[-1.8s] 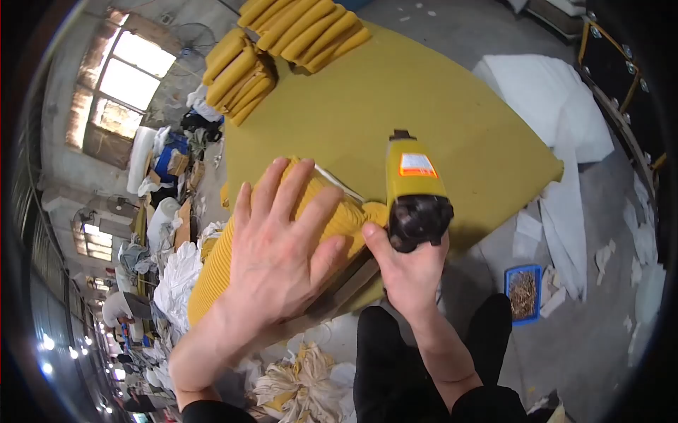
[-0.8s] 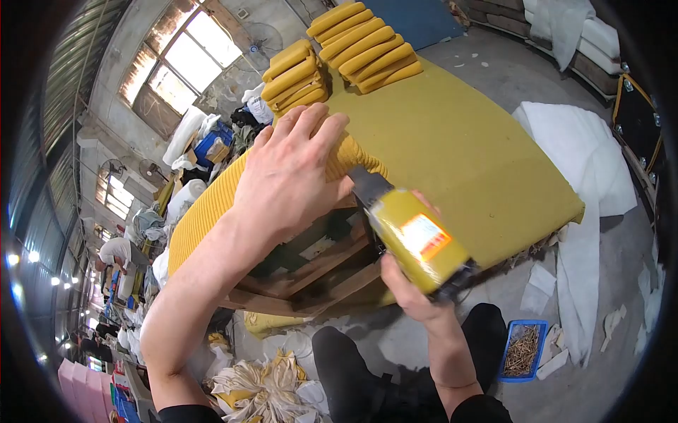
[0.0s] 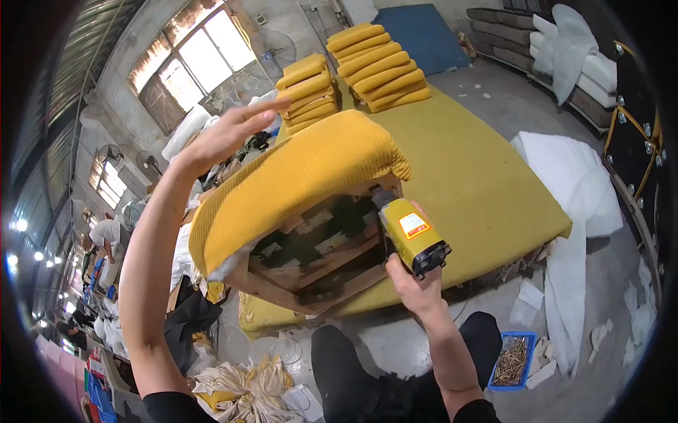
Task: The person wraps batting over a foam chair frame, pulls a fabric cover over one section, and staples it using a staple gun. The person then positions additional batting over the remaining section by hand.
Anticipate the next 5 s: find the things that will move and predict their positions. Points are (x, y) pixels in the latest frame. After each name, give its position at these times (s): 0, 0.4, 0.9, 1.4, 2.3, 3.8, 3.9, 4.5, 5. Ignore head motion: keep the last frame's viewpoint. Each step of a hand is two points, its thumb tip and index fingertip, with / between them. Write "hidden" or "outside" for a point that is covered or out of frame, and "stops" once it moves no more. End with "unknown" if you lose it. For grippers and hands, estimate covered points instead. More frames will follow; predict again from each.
yellow pneumatic staple gun: (409, 235) (401, 182) (342, 199) (357, 171) (399, 193) (407, 192) (404, 181) (393, 192) (384, 199)
foam-padded wooden chair frame with yellow cover: (302, 217) (306, 200) (294, 211) (285, 212) (331, 177) (320, 195) (315, 189) (316, 184) (322, 181)
left hand: (281, 116)/(290, 98) (307, 137)/(315, 114) (309, 163)/(318, 128) (309, 183)/(329, 142) (339, 154)/(371, 130) (348, 173)/(359, 116) (329, 140)/(340, 115) (299, 189)/(331, 162) (303, 192)/(320, 181)
right hand: (396, 256)/(409, 213) (391, 197)/(392, 198) (325, 188)/(330, 181) (329, 171)/(378, 154) (371, 215)/(380, 202) (396, 221)/(397, 177) (395, 207)/(395, 164) (383, 225)/(379, 202) (372, 224)/(376, 177)

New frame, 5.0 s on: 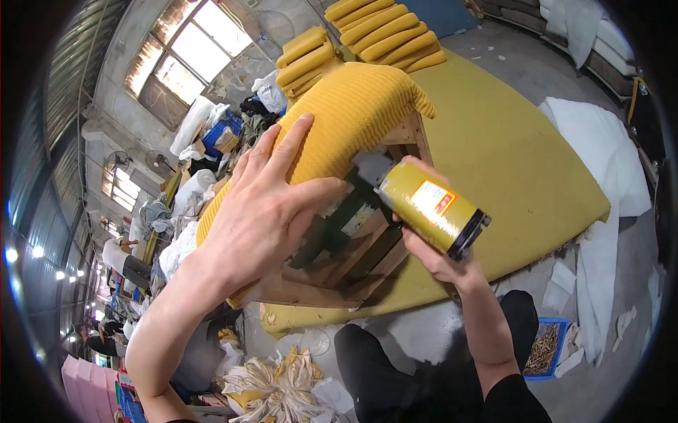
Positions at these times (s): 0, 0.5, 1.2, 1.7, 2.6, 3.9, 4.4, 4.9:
yellow pneumatic staple gun: (427, 208) (382, 285) (460, 249) (469, 248) (469, 248) (362, 287) (324, 319) (325, 330)
foam-padded wooden chair frame with yellow cover: (334, 185) (298, 223) (258, 248) (255, 253) (293, 219) (302, 219) (290, 226) (263, 244)
left hand: (309, 200)/(330, 184) (299, 224)/(305, 161) (238, 292)/(222, 295) (236, 308)/(227, 312) (250, 265)/(262, 213) (253, 271)/(278, 252) (251, 272)/(248, 245) (211, 268)/(217, 218)
right hand: (407, 233)/(408, 168) (382, 289)/(377, 222) (473, 250)/(453, 221) (265, 327)/(278, 321) (245, 311)/(266, 315) (355, 309)/(356, 263) (320, 333)/(322, 284) (327, 343)/(312, 318)

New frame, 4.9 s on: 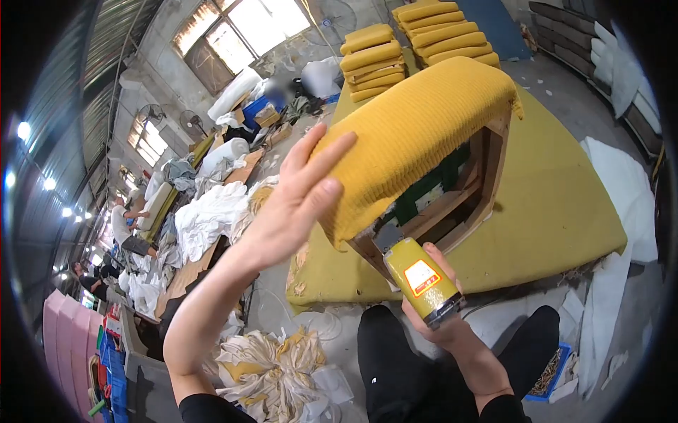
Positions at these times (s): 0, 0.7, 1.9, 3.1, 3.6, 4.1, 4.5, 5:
yellow pneumatic staple gun: (420, 279) (413, 289) (523, 253) (405, 110) (408, 90) (479, 136) (506, 164) (446, 87)
foam-padded wooden chair frame with yellow cover: (418, 164) (410, 170) (450, 173) (245, 109) (343, 120) (377, 111) (381, 112) (382, 116)
left hand: (341, 182)/(345, 140) (337, 231)/(372, 167) (513, 104)/(498, 71) (183, 188)/(191, 189) (368, 153)/(350, 166) (437, 126)/(402, 121) (391, 119)/(378, 139) (397, 122)/(375, 138)
right hand: (405, 300)/(408, 265) (382, 305)/(388, 269) (527, 264)/(507, 239) (374, 135)/(397, 133) (403, 107)/(414, 98) (492, 146)/(480, 131) (519, 173)/(504, 158) (441, 113)/(439, 108)

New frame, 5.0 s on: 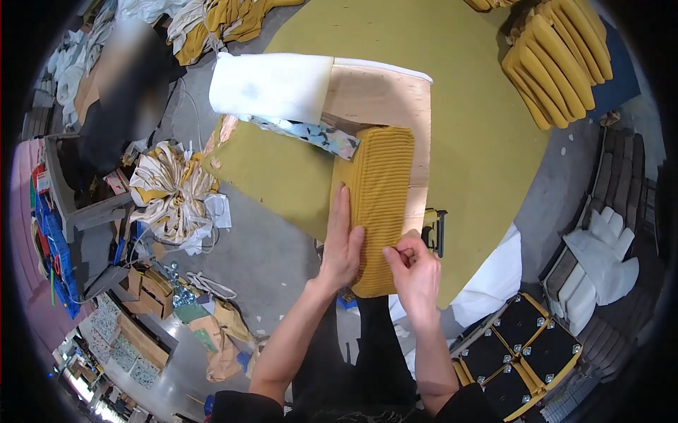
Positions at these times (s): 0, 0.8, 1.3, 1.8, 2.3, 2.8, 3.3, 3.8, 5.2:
yellow pneumatic staple gun: (433, 231) (433, 228) (436, 225) (468, 184) (439, 240) (456, 266) (450, 251) (427, 252) (402, 315)
foam-padded wooden chair frame with yellow cover: (371, 164) (368, 163) (368, 159) (369, 159) (369, 157) (362, 156) (358, 163) (357, 164) (353, 161)
left hand: (359, 226)/(339, 189) (391, 217)/(398, 182) (393, 227)/(404, 196) (396, 230)/(405, 197) (394, 236)/(383, 186) (386, 270)/(392, 222) (408, 286)/(424, 268) (413, 279)/(419, 271) (409, 262)/(419, 256)
right hand: (392, 253)/(399, 244) (429, 244)/(441, 234) (434, 244)/(452, 223) (475, 210)/(475, 198) (462, 255)/(437, 209) (453, 289)/(452, 257) (428, 273)/(440, 259) (411, 282)/(424, 258) (402, 333)/(421, 292)

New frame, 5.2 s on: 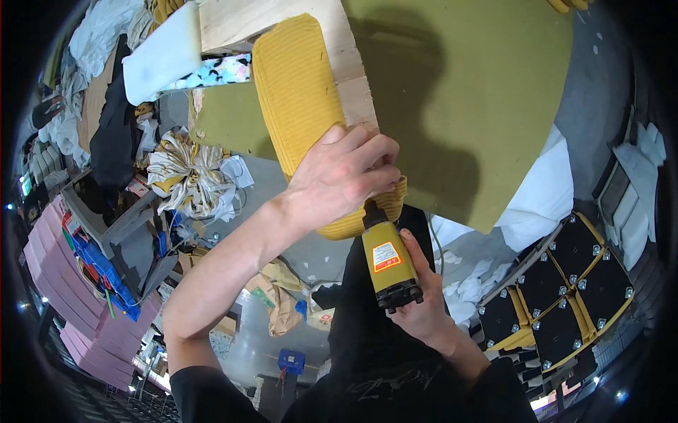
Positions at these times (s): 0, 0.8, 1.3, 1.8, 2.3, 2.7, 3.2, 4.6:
yellow pneumatic staple gun: (388, 262) (482, 159) (463, 162) (463, 162) (463, 162) (463, 162) (463, 162) (448, 162)
foam-padded wooden chair frame with yellow cover: (291, 79) (289, 73) (288, 72) (297, 69) (229, 124) (289, 128) (381, 126) (420, 107)
left hand: (378, 189)/(390, 177) (167, 144)/(171, 135) (135, 69)/(152, 63) (179, 45)/(203, 43) (118, 31)/(148, 48) (148, 57)/(166, 68) (382, 179)/(406, 145) (386, 172)/(424, 174)
right hand: (387, 289)/(402, 231) (480, 176)/(482, 143) (366, 199)/(381, 167) (275, 109)/(286, 87) (518, 157)/(479, 149) (474, 147)/(444, 137) (441, 170)/(431, 191) (449, 185)/(470, 170)

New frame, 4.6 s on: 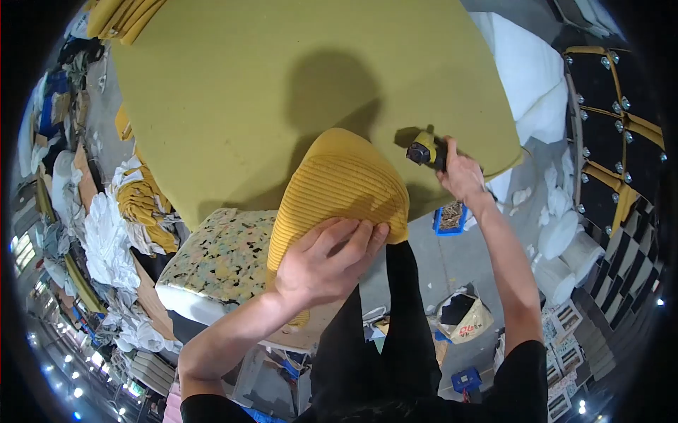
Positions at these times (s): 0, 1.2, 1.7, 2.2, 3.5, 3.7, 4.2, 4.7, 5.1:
yellow pneumatic staple gun: (429, 152) (421, 305) (434, 299) outside (410, 226) (408, 216) (422, 142) (380, 137) (380, 137)
foam-padded wooden chair frame with yellow cover: (291, 243) (254, 277) (240, 305) (240, 332) (231, 289) (239, 274) (214, 266) (208, 265) (207, 260)
left hand: (355, 255)/(379, 235) (307, 295)/(291, 279) (324, 279)/(302, 271) (327, 278)/(296, 272) (305, 253)/(300, 248) (260, 199)/(255, 162) (318, 263)/(298, 248) (313, 273)/(307, 272) (306, 283)/(300, 274)
right hand: (445, 173)/(449, 142) (403, 326)/(416, 279) (412, 311)/(427, 296) outside (336, 234)/(439, 207) (342, 232)/(416, 200) (418, 165)/(440, 132) (329, 272)/(327, 287) (329, 259)/(323, 264)

